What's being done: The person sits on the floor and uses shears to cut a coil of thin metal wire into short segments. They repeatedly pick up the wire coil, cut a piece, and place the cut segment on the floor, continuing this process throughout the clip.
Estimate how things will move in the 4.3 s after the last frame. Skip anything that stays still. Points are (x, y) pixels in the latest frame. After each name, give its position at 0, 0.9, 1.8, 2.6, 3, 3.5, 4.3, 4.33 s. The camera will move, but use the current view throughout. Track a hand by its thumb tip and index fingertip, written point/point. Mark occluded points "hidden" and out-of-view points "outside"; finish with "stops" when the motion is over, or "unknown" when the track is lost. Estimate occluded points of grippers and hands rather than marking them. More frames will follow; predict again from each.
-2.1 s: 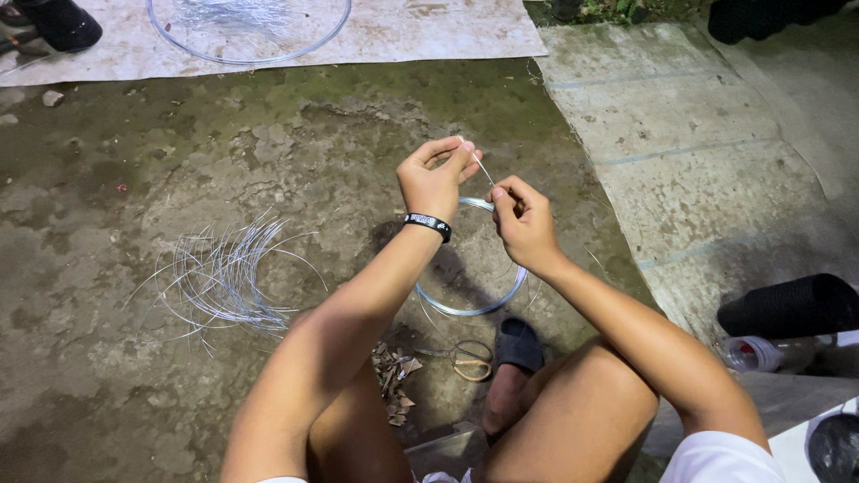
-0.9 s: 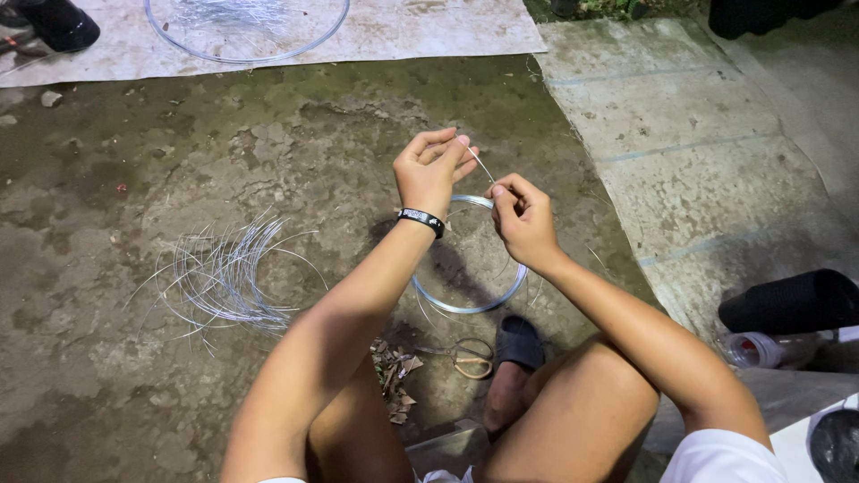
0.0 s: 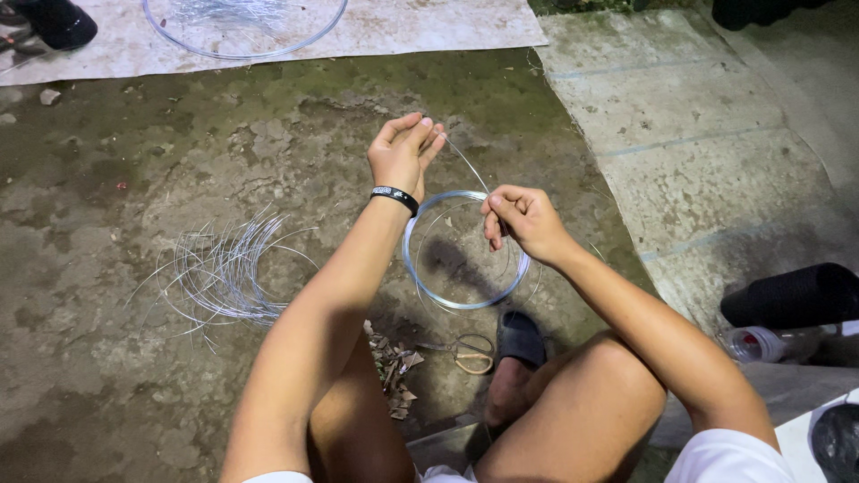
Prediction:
left hand: (425, 123)/(420, 118) (400, 123)/(396, 116) (470, 230)/(467, 230) (460, 205)/(453, 202) (477, 220)/(475, 224) (457, 196)/(456, 197) (477, 221)/(474, 224) (475, 219)/(473, 221)
right hand: (494, 197)/(484, 213) (497, 218)/(492, 233) (479, 242)/(478, 256) (485, 221)/(482, 238) (482, 227)/(481, 243) (491, 218)/(489, 235) (482, 228)/(483, 243) (482, 227)/(483, 243)

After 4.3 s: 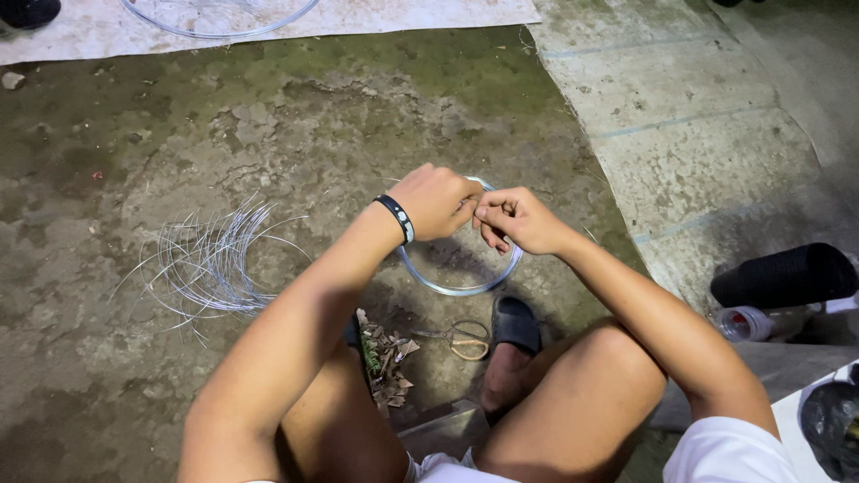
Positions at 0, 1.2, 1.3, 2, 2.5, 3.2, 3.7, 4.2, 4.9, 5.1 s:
left hand: (472, 205)/(470, 206) (443, 181)/(433, 181) (442, 181)/(433, 181) (458, 201)/(457, 201) (437, 191)/(433, 192) (450, 214)/(444, 214) (456, 226)/(454, 228) (454, 220)/(443, 221) (458, 214)/(454, 214) (458, 217)/(450, 215)
right hand: (479, 212)/(480, 229) (487, 200)/(485, 210) (486, 201)/(485, 210) (473, 207)/(469, 216) (478, 211)/(477, 222) (471, 223)/(478, 234) (467, 230)/(475, 240) (469, 227)/(471, 234) (471, 221)/(473, 225) (471, 223)/(474, 228)

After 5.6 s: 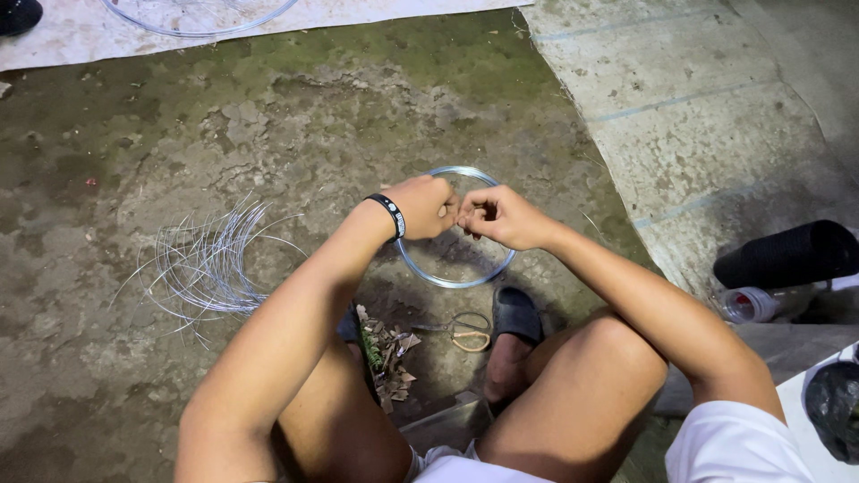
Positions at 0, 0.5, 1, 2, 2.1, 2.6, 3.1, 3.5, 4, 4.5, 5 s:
metal shears: (458, 330) (458, 330) (458, 330) (458, 330) (458, 330) (448, 333) (452, 314) (477, 231) (486, 194) (436, 252) (455, 232)
left hand: (451, 218)/(447, 219) (450, 226)/(450, 228) (455, 222)/(453, 222) (422, 214)/(418, 218) (423, 214)/(418, 217) (421, 212)/(418, 217) (413, 210)/(413, 210) (417, 206)/(418, 206) (416, 200)/(411, 203) (411, 192)/(410, 194) (431, 205)/(428, 206)
right hand: (462, 223)/(463, 224) (467, 226)/(472, 229) (464, 222)/(468, 223) (473, 347)/(466, 322) (472, 345)/(463, 324) (460, 355)/(449, 327) (431, 341)/(446, 323) (562, 286)/(456, 284) (479, 205)/(462, 189) (438, 263)/(422, 254) (451, 248)/(434, 230)

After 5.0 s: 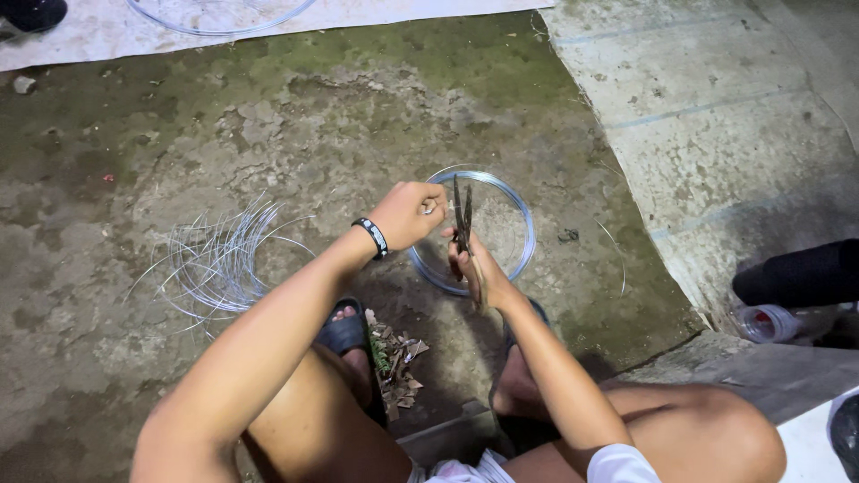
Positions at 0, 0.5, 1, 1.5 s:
left hand: (441, 211)/(438, 211) (462, 220)/(463, 217) stops
right hand: (461, 256)/(444, 234) (464, 252)/(456, 221) stops

